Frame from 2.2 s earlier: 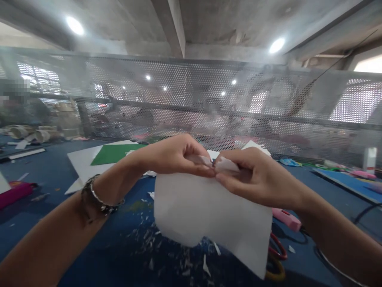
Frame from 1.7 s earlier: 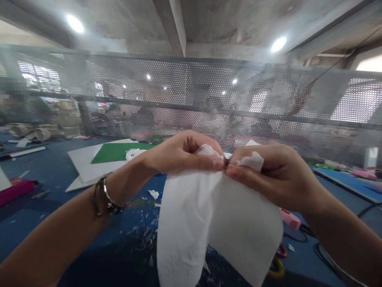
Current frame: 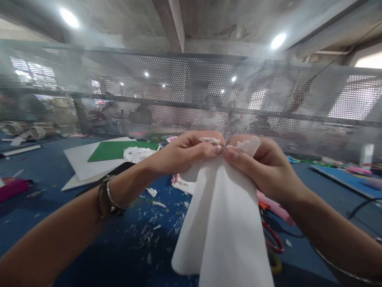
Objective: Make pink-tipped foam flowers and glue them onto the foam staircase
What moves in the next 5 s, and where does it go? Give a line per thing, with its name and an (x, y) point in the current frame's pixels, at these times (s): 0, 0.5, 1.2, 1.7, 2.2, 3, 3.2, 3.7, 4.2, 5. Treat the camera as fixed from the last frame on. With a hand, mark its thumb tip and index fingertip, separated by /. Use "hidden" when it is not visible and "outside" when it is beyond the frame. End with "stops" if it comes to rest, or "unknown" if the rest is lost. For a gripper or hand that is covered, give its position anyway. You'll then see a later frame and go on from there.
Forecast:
white tissue sheet: (222, 211) (228, 216) (218, 201) (220, 204) (214, 186) (213, 176) (210, 162) (207, 163) (207, 164) (209, 155)
left hand: (219, 151)/(207, 159) (229, 160)/(207, 170) (219, 166)/(211, 171) (218, 157)/(214, 166) (206, 161)/(205, 158) (196, 166)/(192, 160) (190, 161)/(194, 161) (198, 162)/(202, 160) (187, 166)/(189, 176) (194, 155)/(194, 159)
right hand: (221, 155)/(239, 170) (233, 172)/(263, 191) (224, 166)/(246, 177) (219, 166)/(248, 179) (218, 162)/(229, 169) (227, 153)/(220, 153) (209, 174)/(208, 157) (220, 167)/(217, 172) (207, 177)/(213, 175) (216, 154)/(215, 154)

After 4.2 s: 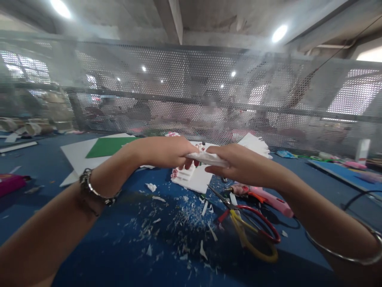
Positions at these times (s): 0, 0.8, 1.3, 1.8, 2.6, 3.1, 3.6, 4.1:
white tissue sheet: (206, 159) (208, 149) (210, 167) (191, 181) (165, 164) (176, 255) (173, 234) (174, 231)
left hand: (186, 161)/(189, 171) (193, 149)/(193, 153) (196, 165)/(194, 155) (193, 160)/(187, 157) (161, 149)/(161, 149) unknown
right hand: (206, 171)/(212, 169) (216, 148)/(214, 148) (212, 160)/(209, 154) (209, 158)/(207, 161) (195, 159)/(195, 165) outside/(194, 286) (198, 245)/(208, 259) (196, 268)/(187, 266)

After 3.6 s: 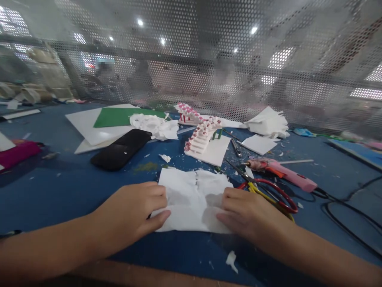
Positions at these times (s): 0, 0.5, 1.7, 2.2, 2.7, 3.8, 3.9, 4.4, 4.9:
white tissue sheet: (194, 201) (196, 199) (196, 189) (199, 189) (198, 185) (199, 187) (200, 185) (199, 178) (203, 173)
left hand: (168, 208)/(157, 218) (167, 234)/(184, 220) (169, 188)/(178, 189) (168, 202)/(178, 199) (166, 192)/(169, 198) (174, 192)/(182, 186) (172, 187)/(181, 185) (179, 174)/(184, 175) (185, 172)/(186, 174)
right hand: (219, 211)/(227, 223) (220, 230)/(209, 227) (221, 197)/(211, 192) (222, 210)/(214, 202) (226, 196)/(219, 201) (224, 200)/(215, 195) (225, 197)/(217, 195) (223, 180)/(215, 180) (216, 178)/(214, 180)

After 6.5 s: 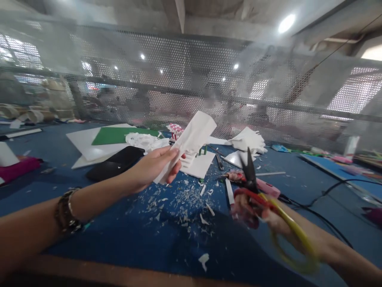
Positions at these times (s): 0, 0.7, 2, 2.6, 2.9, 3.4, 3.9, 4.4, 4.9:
white tissue sheet: (190, 143) (204, 146) (222, 154) (205, 171) (197, 179) (185, 192) (192, 197) (179, 192) (180, 196)
small folded white tissue strip: hidden hidden hidden (180, 182) (186, 185) (169, 165) (142, 167) stops
scissors with red and yellow handles: hidden (225, 199) (227, 195) (223, 194) (220, 196) (231, 180) (227, 170) (195, 146) (157, 147)
left hand: (178, 149)/(178, 161) (188, 157)/(184, 172) (199, 165)/(201, 181) (193, 171)/(194, 186) (195, 180)/(192, 195) (177, 169)/(172, 175) (186, 212)/(195, 182) (172, 200)/(187, 171) (173, 197)/(188, 172)

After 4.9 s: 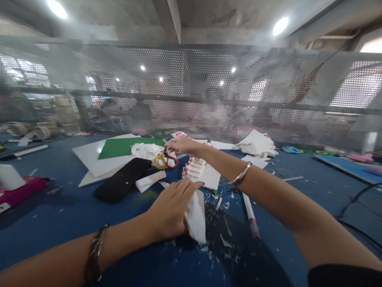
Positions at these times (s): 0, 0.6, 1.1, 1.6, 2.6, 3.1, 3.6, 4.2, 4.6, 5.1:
white tissue sheet: (196, 215) (215, 193) (214, 218) (210, 211) (212, 210) (210, 211) (211, 211) (231, 227) (220, 208) (222, 212)
left hand: (188, 216)/(201, 186) (207, 201)/(223, 169) (198, 233)/(197, 234) (195, 221)/(183, 234) (185, 220)/(198, 226) (189, 224)/(194, 228) (188, 226)/(191, 224) (239, 213)/(230, 216) (201, 197)/(201, 200) (206, 235)/(207, 231)
right hand: (163, 147)/(162, 150) (223, 190)/(222, 191) (232, 230)/(226, 231) (229, 216)/(236, 226) (239, 214)/(232, 223) (235, 220)/(230, 224) (235, 212)/(235, 220) (242, 209)/(244, 220) (247, 199)/(247, 207) (218, 244)/(211, 228)

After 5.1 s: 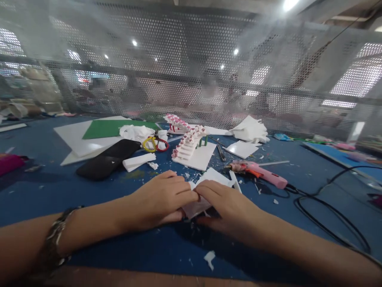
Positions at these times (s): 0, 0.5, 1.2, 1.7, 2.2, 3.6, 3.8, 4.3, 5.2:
white tissue sheet: (206, 188) (208, 189) (208, 189) (208, 188) (206, 188) (193, 187) stops
left hand: (188, 208)/(190, 205) (192, 227)/(189, 226) (192, 218)/(188, 225) (195, 220)/(192, 226) (197, 214)/(194, 220) (191, 215)/(187, 222) (191, 213)/(183, 222) (187, 206)/(177, 215) (186, 217)/(189, 216)
right hand: (200, 216)/(194, 203) (205, 227)/(201, 232) (207, 220)/(214, 228) (207, 218)/(205, 221) (204, 217)/(204, 222) (204, 220)/(206, 222) (205, 214)/(204, 221) (202, 207)/(206, 215) (206, 212)/(202, 217)

